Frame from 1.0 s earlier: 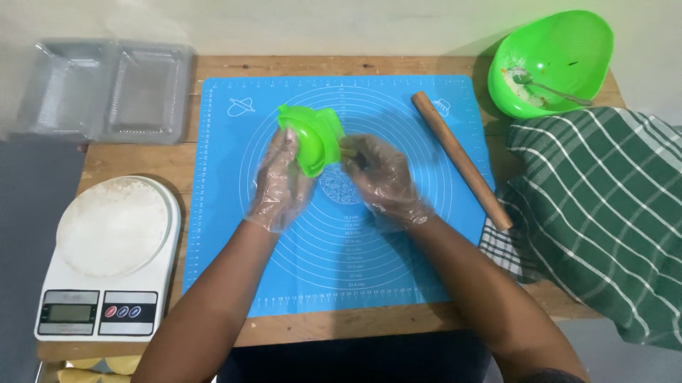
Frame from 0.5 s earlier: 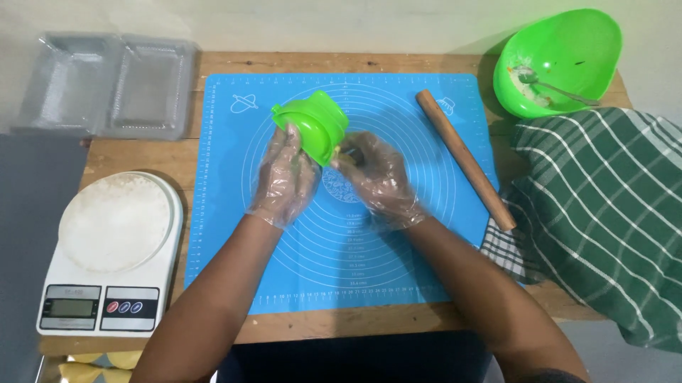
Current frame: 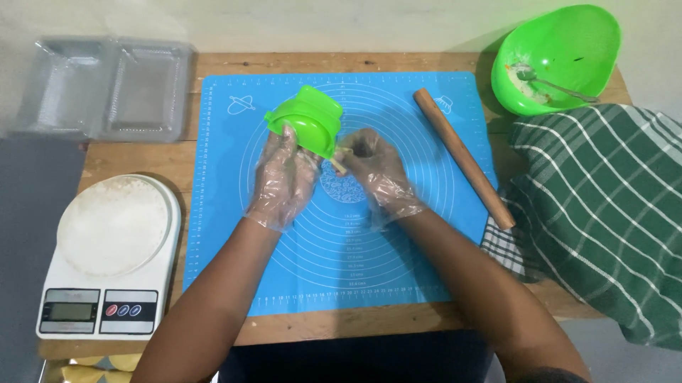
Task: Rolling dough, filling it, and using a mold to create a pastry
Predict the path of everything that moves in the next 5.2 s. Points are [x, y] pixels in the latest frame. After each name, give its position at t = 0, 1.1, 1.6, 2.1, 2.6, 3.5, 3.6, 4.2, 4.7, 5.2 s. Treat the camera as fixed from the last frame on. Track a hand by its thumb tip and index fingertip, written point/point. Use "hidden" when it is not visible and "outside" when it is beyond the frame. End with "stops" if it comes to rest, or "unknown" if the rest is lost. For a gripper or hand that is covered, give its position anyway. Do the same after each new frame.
green plastic pastry mold: [307, 121] [298, 118] [297, 119] [299, 127] [328, 146] [339, 141] [337, 143] [328, 137] [330, 123] [327, 124]
small scrap of dough: [339, 163] [359, 146] [368, 134] [370, 132] hidden hidden hidden hidden hidden hidden
left hand: [289, 124]/[293, 111] [274, 123]/[292, 106] [271, 122]/[288, 107] [273, 118]/[290, 109] [332, 126]/[321, 118] [354, 162]/[323, 105] [352, 162]/[323, 106] [318, 136]/[319, 105] [319, 137]/[310, 122] [343, 158]/[326, 132]
right hand: [335, 152]/[341, 146] [344, 154]/[348, 136] [355, 147]/[358, 116] [363, 133]/[360, 133] [351, 136]/[341, 138] [351, 146]/[337, 141] [351, 149]/[335, 142] [351, 151]/[341, 149] [358, 145]/[352, 143] [351, 151]/[356, 152]

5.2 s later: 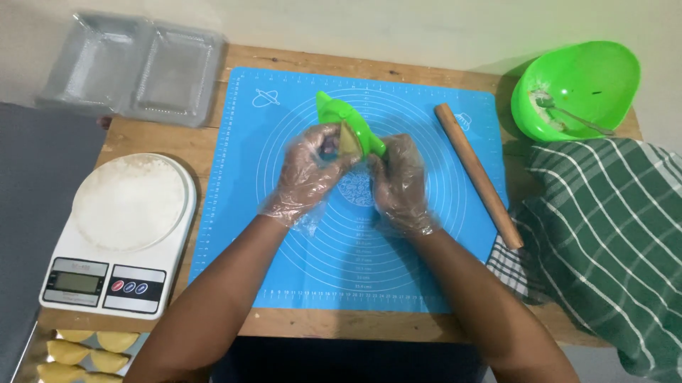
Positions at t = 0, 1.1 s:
green plastic pastry mold: [350, 122] [370, 121]
half-moon filled pastry: [347, 141] [166, 138]
left hand: [361, 158]/[346, 130] [129, 179]/[130, 149]
right hand: [370, 151]/[374, 153] [376, 148]/[387, 133]

